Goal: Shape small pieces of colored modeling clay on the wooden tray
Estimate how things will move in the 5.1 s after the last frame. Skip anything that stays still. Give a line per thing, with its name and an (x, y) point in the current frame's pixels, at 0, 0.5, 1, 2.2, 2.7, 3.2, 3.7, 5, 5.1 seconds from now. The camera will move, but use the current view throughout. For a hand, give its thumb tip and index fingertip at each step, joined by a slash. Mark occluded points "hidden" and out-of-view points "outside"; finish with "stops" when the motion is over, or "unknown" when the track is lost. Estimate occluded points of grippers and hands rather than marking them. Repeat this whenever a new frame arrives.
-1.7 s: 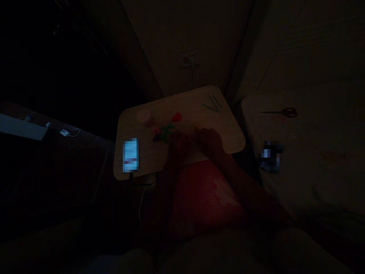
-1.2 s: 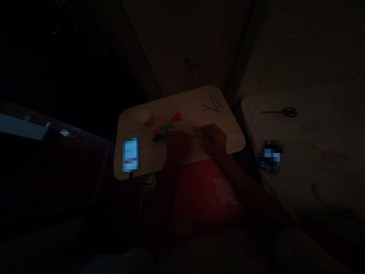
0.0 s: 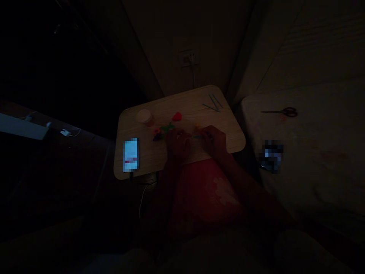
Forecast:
orange-yellow clay piece: (197, 128) (197, 128) (197, 128) (197, 128) (199, 127) (198, 126) (196, 132) (193, 136) (193, 136)
right hand: (201, 132)/(199, 134) (200, 133)/(200, 139) (200, 133)/(196, 134) (193, 141)/(193, 144) (200, 128)/(202, 122) (199, 129)/(198, 126) (196, 135)/(196, 132) (195, 139)/(194, 135) (195, 139)/(193, 136)

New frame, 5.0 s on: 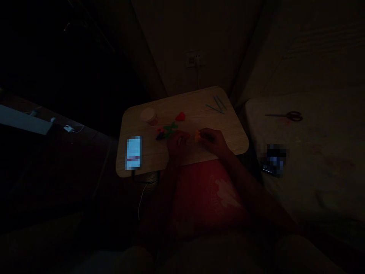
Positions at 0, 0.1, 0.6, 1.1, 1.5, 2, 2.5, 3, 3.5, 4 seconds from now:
orange-yellow clay piece: (196, 137) (196, 137) (195, 138) (195, 138) (195, 138) (195, 138) (195, 139) (194, 139) (197, 135) (204, 128)
left hand: (187, 134)/(189, 137) (188, 134)/(188, 137) (191, 136)/(190, 138) (191, 136)/(190, 137) (190, 137)/(190, 138) (190, 136)/(188, 139) (191, 137)/(190, 139) (191, 138)/(190, 140) (185, 135)/(185, 138) (188, 145)/(188, 140)
right hand: (198, 139)/(196, 136) (198, 139)/(196, 136) (197, 141)/(194, 134) (197, 142)/(194, 135) (197, 142)/(194, 135) (197, 142)/(194, 135) (197, 142)/(195, 136) (196, 143)/(194, 138) (199, 138)/(198, 133) (204, 128)/(203, 126)

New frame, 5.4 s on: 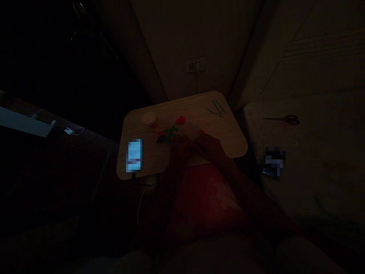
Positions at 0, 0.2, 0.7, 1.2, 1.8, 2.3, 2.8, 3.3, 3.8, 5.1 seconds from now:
green clay sculpting tool: (197, 143) (198, 143) (199, 143) hidden hidden hidden hidden (204, 141) (204, 140) (201, 140)
small red clay piece: hidden hidden (194, 143) (193, 143) (192, 143) (197, 144) (188, 142) (177, 139) hidden (190, 140)
left hand: (193, 142)/(192, 146) (194, 143)/(194, 146) (194, 144)/(194, 143) (196, 146)/(196, 145) (193, 143)/(193, 146) (194, 144)/(196, 147) (193, 144)/(195, 147) (181, 139)/(180, 139) (201, 152)/(206, 151) (189, 139)/(192, 136)
right hand: (194, 146)/(192, 144) (195, 145)/(190, 141) (194, 144)/(195, 144) (195, 145)/(194, 148) (195, 145)/(193, 143) (196, 145)/(192, 143) (195, 145)/(194, 146) (207, 133)/(203, 133) (205, 135)/(202, 135) (202, 137)/(197, 133)

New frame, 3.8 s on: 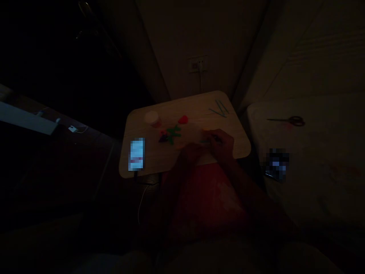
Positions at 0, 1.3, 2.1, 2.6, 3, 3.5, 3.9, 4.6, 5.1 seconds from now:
left hand: (204, 152)/(208, 151) (192, 139)/(195, 136) (191, 138)/(195, 138) (194, 139)/(195, 140) (192, 143)/(197, 140) (202, 146)/(201, 144) (201, 146)/(203, 147) (201, 147)/(200, 147) (198, 145)/(199, 145)
right hand: (207, 135)/(205, 135) (205, 137)/(200, 133) (206, 136)/(203, 139) (203, 138)/(201, 140) (203, 138)/(202, 135) (201, 144)/(200, 140) (210, 141)/(209, 139) (213, 142)/(211, 142) (208, 146)/(206, 146)

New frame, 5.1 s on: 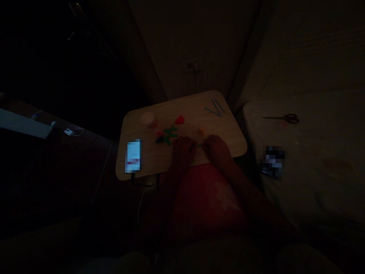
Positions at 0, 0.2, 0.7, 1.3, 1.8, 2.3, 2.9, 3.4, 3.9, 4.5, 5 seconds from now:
right hand: (205, 146)/(203, 146) (207, 146)/(206, 146) (211, 144)/(209, 145) (203, 148)/(203, 148) (203, 144)/(202, 144) (202, 147)/(200, 149) (201, 149)/(201, 151) (207, 144)/(205, 145) (197, 144)/(195, 146) (195, 147)/(195, 146) (197, 148)/(196, 146)

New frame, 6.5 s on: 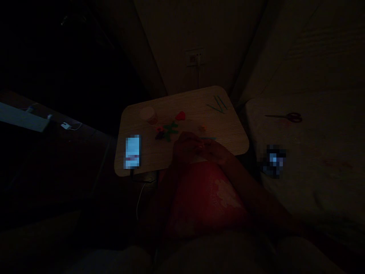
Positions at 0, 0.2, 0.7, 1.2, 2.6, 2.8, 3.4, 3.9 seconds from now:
left hand: (204, 148)/(202, 147) (203, 147)/(202, 147) (203, 148)/(201, 146) (203, 147)/(202, 146) (205, 149)/(203, 148) (204, 148)/(202, 148) (202, 147)/(200, 144) (198, 143)/(198, 143)

